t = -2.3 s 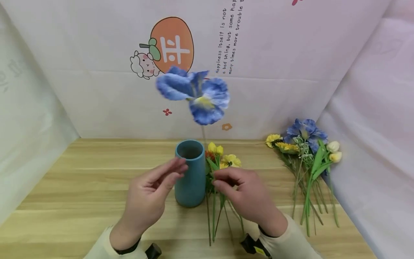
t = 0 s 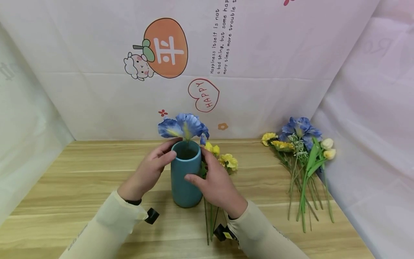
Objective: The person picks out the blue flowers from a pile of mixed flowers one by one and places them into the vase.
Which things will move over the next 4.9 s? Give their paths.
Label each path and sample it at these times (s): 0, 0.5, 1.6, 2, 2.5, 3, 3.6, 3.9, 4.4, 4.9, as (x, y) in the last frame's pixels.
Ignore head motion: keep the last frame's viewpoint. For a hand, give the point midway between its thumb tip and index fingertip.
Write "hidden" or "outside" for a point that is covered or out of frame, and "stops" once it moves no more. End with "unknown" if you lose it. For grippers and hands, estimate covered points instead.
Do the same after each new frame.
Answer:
blue iris flower: (299, 131) (299, 131) (299, 131) (300, 130) (304, 125) (303, 91) (205, 75) (132, 96) (85, 72) (76, 54)
left hand: (184, 145) (190, 158) (189, 158) (188, 159) (189, 159) (189, 159) (168, 148) (175, 162) (155, 137) (147, 109)

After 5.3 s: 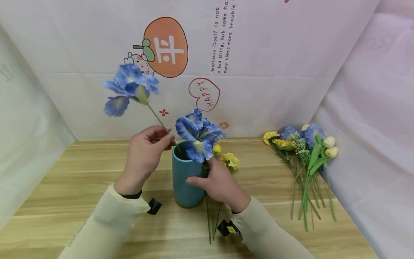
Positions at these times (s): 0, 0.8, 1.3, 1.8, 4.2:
blue iris flower: (135, 91) (171, 121) (166, 126) stops
cream tulip with green leaves: (315, 155) (315, 155) (315, 155) (315, 155) (304, 143)
left hand: (176, 132) (185, 136) (184, 145) (190, 155) (186, 155)
right hand: (195, 163) (196, 163) (197, 162) (199, 163) (294, 171)

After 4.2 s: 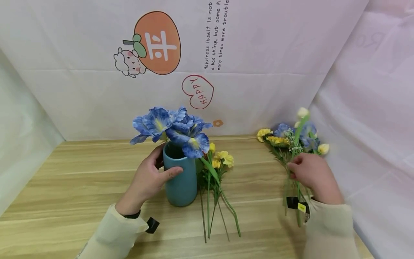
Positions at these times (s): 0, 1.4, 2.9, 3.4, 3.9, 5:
cream tulip with green leaves: (298, 140) (205, 178) (202, 189) stops
pale yellow tulip with green leaves: (320, 151) (320, 151) (306, 166) (304, 152) (302, 136) (209, 181)
right hand: (287, 168) (212, 196) (306, 185) unknown

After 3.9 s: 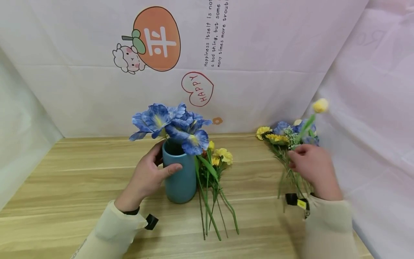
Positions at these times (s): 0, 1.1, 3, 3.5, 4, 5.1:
pale yellow tulip with green leaves: (302, 134) (208, 178) (209, 193) stops
white tulip with green leaves: (320, 178) (320, 178) hidden hidden (317, 132) (217, 165)
right hand: (286, 154) (212, 183) unknown

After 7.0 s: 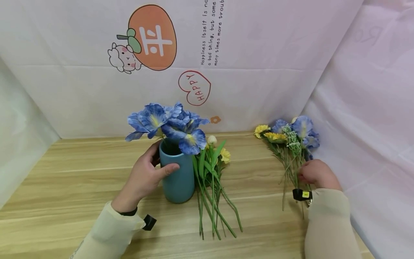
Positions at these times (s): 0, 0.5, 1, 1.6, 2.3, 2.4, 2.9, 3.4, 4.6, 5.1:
blue iris flower: (303, 129) (305, 121) (308, 114) (287, 88) (130, 121) (128, 134) (53, 116) (108, 113) (140, 129) (140, 129)

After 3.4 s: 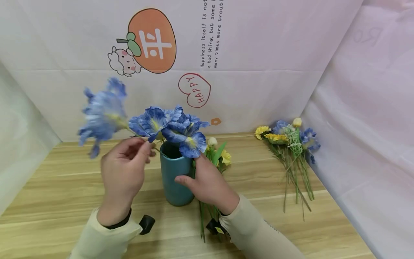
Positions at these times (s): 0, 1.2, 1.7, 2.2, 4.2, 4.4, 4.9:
blue iris flower: (109, 117) (141, 132) stops
blue iris flower: (309, 141) (309, 141) (309, 141) (309, 141) (310, 142) (311, 143) (334, 130)
left hand: (154, 141) (178, 155) stops
right hand: (185, 161) (209, 159) (283, 157) unknown

